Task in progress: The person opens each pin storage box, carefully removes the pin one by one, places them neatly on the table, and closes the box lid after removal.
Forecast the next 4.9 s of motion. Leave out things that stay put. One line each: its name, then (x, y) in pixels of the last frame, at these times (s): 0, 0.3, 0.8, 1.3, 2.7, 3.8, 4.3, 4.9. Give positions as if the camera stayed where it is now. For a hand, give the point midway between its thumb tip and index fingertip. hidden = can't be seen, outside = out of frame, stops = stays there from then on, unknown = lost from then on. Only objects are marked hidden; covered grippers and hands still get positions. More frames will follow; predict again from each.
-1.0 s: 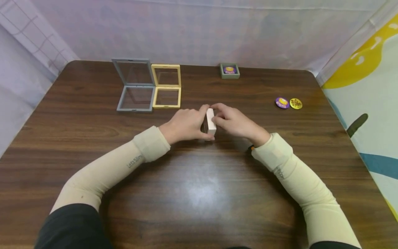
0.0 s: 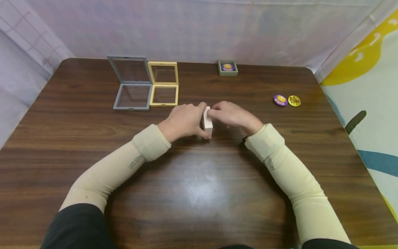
red round pin badge: hidden hidden hidden hidden hidden (207, 125) (212, 126) (217, 128)
right hand: (208, 117) (207, 118) (207, 119) (206, 119) (214, 111) (227, 126) (224, 129) (215, 132)

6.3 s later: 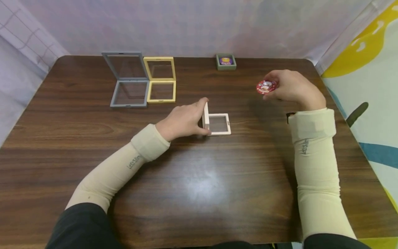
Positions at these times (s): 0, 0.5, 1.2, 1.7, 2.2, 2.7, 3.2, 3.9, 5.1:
pale pink pin storage box: (215, 122) (214, 122) (214, 123) (214, 122) (214, 122) (214, 122) (214, 122) (211, 122) (206, 116)
red round pin badge: (267, 86) (320, 81) (316, 92) (302, 102) (297, 104) (299, 103) stops
left hand: (208, 117) (208, 117) (208, 118) (208, 118) (207, 118) (208, 118) (208, 117) (208, 117) (197, 112)
right hand: (261, 89) (315, 85) (310, 95) (296, 108) (294, 109) (295, 107) (283, 93) (208, 125) (211, 130)

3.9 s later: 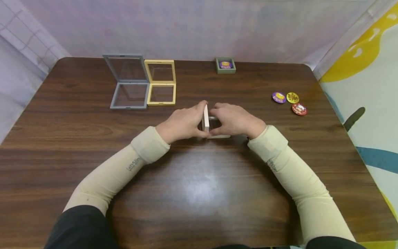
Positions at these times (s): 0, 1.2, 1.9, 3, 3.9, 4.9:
pale pink pin storage box: (211, 124) (206, 119) (207, 116) (201, 107) (190, 89) (189, 84)
left hand: (208, 120) (197, 114) (199, 127) (201, 135) (197, 120) (193, 111)
right hand: (207, 127) (211, 132) stops

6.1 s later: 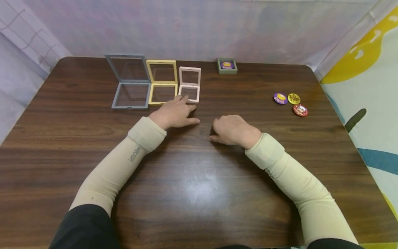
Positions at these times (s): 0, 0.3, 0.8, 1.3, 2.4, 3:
left hand: (196, 113) (196, 112) (196, 110) (197, 106) (203, 133) (203, 134)
right hand: (213, 135) (213, 135) (213, 135) (212, 135) (212, 126) (220, 68)

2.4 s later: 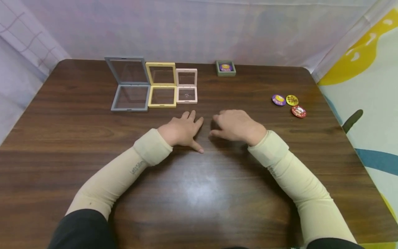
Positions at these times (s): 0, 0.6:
right hand: (212, 128) (219, 70)

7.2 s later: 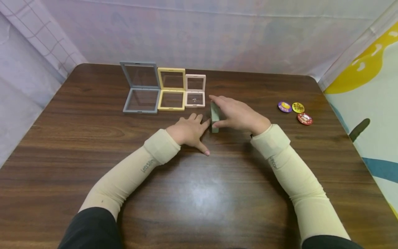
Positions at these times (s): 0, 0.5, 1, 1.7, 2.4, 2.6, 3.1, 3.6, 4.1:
left hand: (209, 136) (213, 117) (217, 119) (214, 123) stops
right hand: (209, 111) (209, 113) (215, 97) (211, 112) (216, 118) (215, 118) (213, 115) (214, 115) (215, 111)

